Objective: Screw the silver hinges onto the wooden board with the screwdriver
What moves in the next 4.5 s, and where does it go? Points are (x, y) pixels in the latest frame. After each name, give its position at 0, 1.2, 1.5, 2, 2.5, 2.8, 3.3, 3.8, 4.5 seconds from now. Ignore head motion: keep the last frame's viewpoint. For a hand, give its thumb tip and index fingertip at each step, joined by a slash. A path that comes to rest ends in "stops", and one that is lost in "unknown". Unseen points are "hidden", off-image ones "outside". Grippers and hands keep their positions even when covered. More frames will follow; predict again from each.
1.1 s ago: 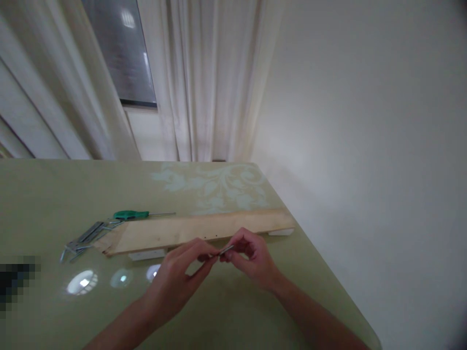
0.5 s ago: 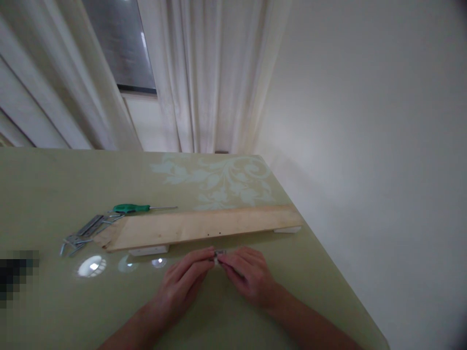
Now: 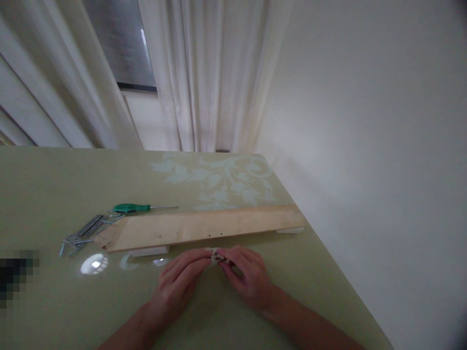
small silver hinge: (217, 256) (226, 257) (219, 242) (216, 238) stops
left hand: (199, 268)/(212, 264) (217, 252)/(214, 256) (213, 237)/(211, 237) (212, 241)/(215, 235) (211, 238)/(211, 239) stops
right hand: (222, 265)/(215, 255) (227, 256)/(228, 249) (224, 250)/(220, 245) (221, 252)/(218, 242) (222, 254)/(219, 240) (226, 250)/(221, 242) stops

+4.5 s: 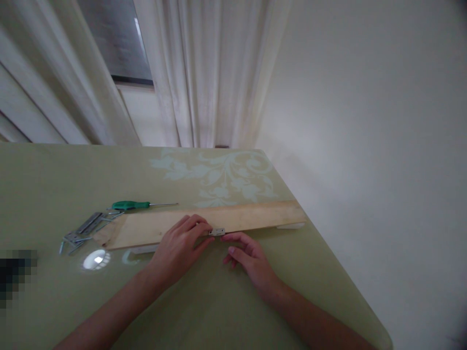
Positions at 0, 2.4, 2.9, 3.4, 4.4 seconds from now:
green-handled screwdriver: (139, 205) (239, 178) (274, 172) (260, 173) (248, 178)
left hand: (210, 235)/(211, 232) (159, 192)/(161, 162) (124, 200)/(118, 210) (165, 192)/(168, 189) (210, 226)/(211, 229)
right hand: (227, 248)/(223, 240) (225, 208)/(235, 182) (269, 180)/(291, 145) (259, 180)/(277, 142) (245, 181)/(254, 142)

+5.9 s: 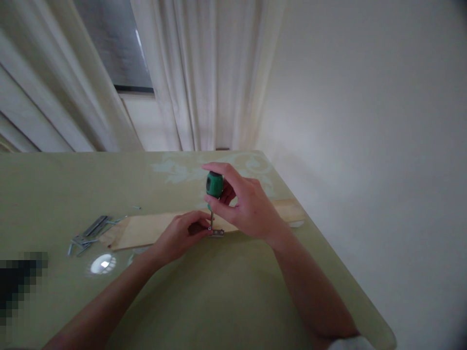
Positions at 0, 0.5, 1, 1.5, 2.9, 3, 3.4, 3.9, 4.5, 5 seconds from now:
green-handled screwdriver: (214, 193) (212, 193) (212, 194) (206, 201) (216, 203) (220, 192) (217, 213) (211, 212) (220, 200) (208, 209)
right hand: (209, 200)/(202, 169) (209, 199)/(202, 171) (209, 200)/(201, 175) (209, 195)/(192, 171) (202, 198)/(217, 183) (211, 204)/(216, 185) (219, 222)/(212, 200) (208, 213)/(211, 202) (214, 211)/(218, 190) (203, 214)/(200, 194)

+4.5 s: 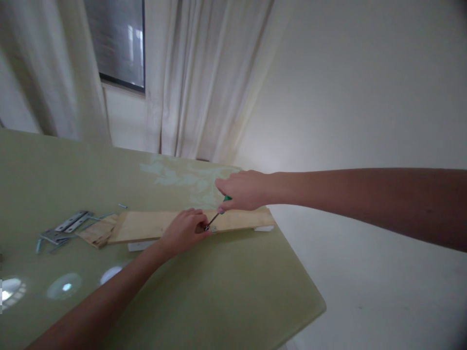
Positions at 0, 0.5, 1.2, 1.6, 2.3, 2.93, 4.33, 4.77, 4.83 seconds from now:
green-handled screwdriver: (225, 200) (219, 205) (216, 205) (216, 204) (219, 203) (226, 199) stops
right hand: (221, 208)/(223, 193) (216, 208)/(211, 194) (217, 204)/(214, 197) (216, 206)/(211, 205) (214, 208)/(210, 196) (220, 198)/(212, 175) (221, 203)/(216, 185) (223, 198)/(214, 182) (226, 197)/(213, 179)

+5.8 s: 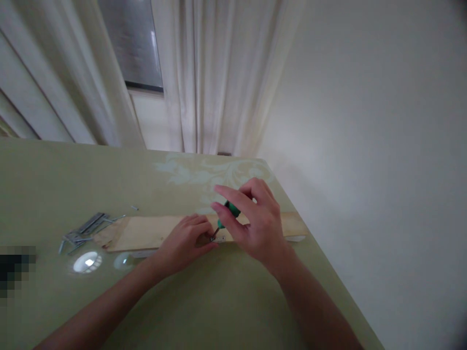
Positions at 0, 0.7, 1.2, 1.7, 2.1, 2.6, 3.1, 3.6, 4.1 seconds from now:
green-handled screwdriver: (229, 212) (223, 212) (222, 209) (221, 217) (224, 217) (221, 219) (225, 217) (224, 216) (220, 216)
right hand: (220, 206)/(215, 185) (215, 217)/(209, 183) (220, 217)/(206, 183) (214, 222)/(210, 204) (220, 223)/(209, 191) (224, 222)/(203, 195) (219, 219)/(211, 200) (215, 221)/(205, 194) (217, 223)/(205, 191)

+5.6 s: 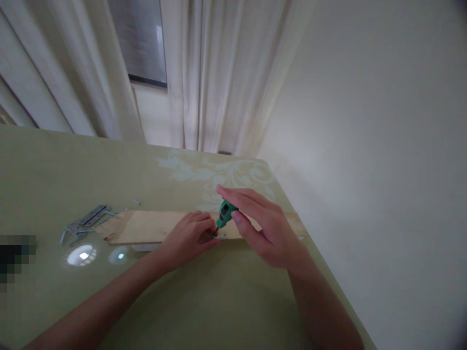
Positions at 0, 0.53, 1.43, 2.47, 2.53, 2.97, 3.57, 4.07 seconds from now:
right hand: (235, 216)/(215, 191) (226, 213)/(209, 189) (216, 213)/(211, 203) (218, 211)/(209, 190) (228, 213)/(210, 192) (216, 215)/(212, 195) (226, 219)/(212, 200) (228, 219)/(214, 198)

